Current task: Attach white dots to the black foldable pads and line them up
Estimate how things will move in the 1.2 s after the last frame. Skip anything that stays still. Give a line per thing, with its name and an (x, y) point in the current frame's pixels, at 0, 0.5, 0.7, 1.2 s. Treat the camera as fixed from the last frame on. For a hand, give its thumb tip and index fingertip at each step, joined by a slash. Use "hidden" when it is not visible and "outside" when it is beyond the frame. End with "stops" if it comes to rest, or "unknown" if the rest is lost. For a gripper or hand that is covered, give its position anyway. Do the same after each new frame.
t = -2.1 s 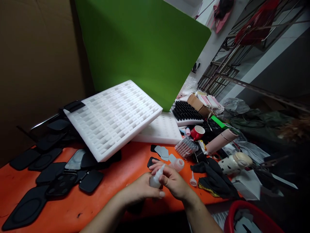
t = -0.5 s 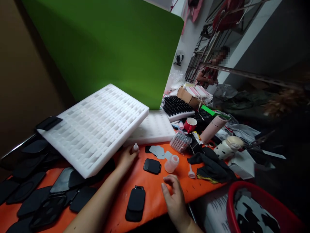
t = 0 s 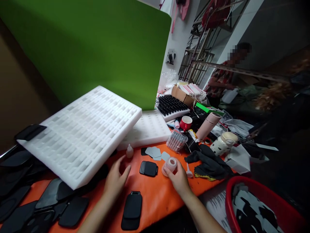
left hand: (130, 164)/(126, 155) (145, 191)/(146, 180) (156, 195)/(157, 184) (176, 212)/(179, 205)
right hand: (166, 168)/(171, 157) (173, 177)/(179, 164) (181, 179)/(186, 166) (216, 179)/(221, 170)

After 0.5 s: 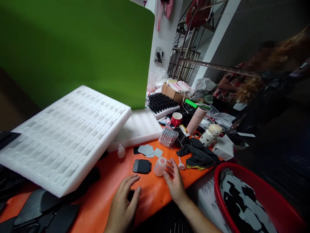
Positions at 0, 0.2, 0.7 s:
left hand: (138, 189)/(139, 179) (149, 191)/(150, 181) (169, 204)/(172, 197)
right hand: (165, 173)/(171, 160) (173, 173)/(177, 160) (205, 168)/(209, 159)

